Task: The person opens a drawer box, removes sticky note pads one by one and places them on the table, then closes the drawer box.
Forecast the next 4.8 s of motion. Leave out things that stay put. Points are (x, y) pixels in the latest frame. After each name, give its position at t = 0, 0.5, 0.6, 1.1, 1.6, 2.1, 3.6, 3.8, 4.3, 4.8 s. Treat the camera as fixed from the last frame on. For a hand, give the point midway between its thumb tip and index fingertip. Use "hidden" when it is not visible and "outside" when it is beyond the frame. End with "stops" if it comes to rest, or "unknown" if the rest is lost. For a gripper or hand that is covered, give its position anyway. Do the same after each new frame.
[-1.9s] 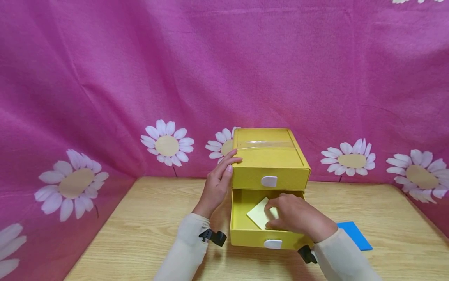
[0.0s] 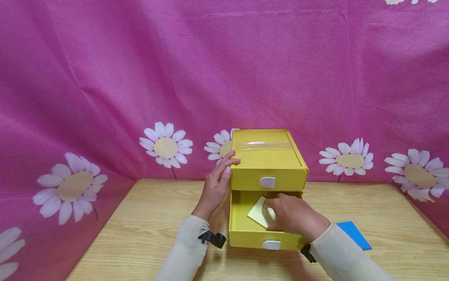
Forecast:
pale yellow sticky note pad: (264, 212) (264, 211) (264, 211) (264, 210) (265, 206) (266, 205) (271, 206) (271, 206) (275, 207) (278, 207)
right hand: (270, 220) (271, 220) (271, 220) (272, 218) (271, 213) (269, 206) (282, 214) (282, 214) (285, 216) (290, 219)

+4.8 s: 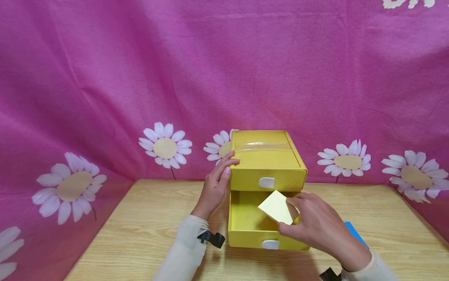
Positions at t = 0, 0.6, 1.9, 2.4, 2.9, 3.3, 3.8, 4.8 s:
pale yellow sticky note pad: (277, 208) (285, 210) (302, 213) (314, 207) (320, 207) (322, 205) (324, 204) (328, 205)
right hand: (289, 219) (295, 221) (307, 215) (317, 210) (323, 209) (324, 206) (325, 207) (331, 214)

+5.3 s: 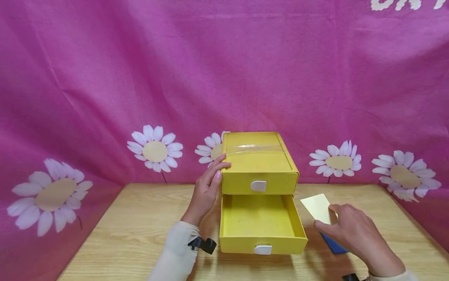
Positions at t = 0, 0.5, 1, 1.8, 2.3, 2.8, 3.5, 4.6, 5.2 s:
pale yellow sticky note pad: (319, 209) (317, 213) (315, 219) (313, 228) (314, 233) (314, 236) stops
right hand: (321, 219) (320, 221) (319, 229) (317, 234) (315, 238) (315, 240) (314, 242) (309, 244) (310, 247)

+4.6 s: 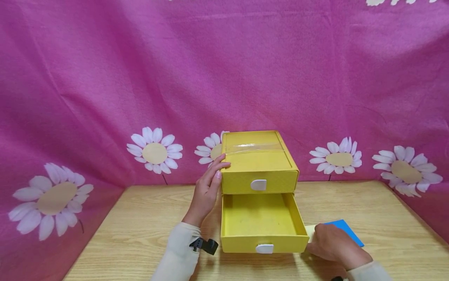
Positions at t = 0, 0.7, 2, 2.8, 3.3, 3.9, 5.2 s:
right hand: (311, 242) (312, 245) (313, 243) (314, 242) (314, 243) (312, 224) (306, 207)

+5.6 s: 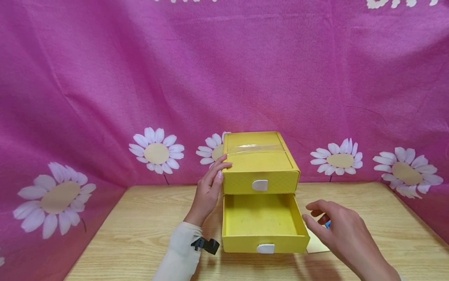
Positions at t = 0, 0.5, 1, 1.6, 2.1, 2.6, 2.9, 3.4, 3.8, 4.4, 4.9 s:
right hand: (304, 209) (296, 217) (287, 230) (282, 239) (280, 243) (274, 246) (272, 245) (271, 245) (271, 243) (271, 239) (271, 236)

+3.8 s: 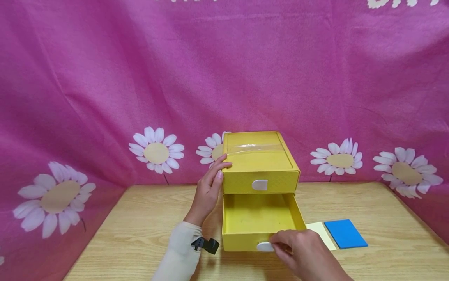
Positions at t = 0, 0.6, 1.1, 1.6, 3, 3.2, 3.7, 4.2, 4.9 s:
yellow drawer with white tab handle: (264, 223) (264, 222) (263, 219) (262, 217) (262, 213) (262, 213) (261, 211) (262, 210) (261, 206)
right hand: (270, 242) (271, 238) (271, 236) (270, 233) (269, 226) (269, 225) (269, 224) (268, 222) (267, 215)

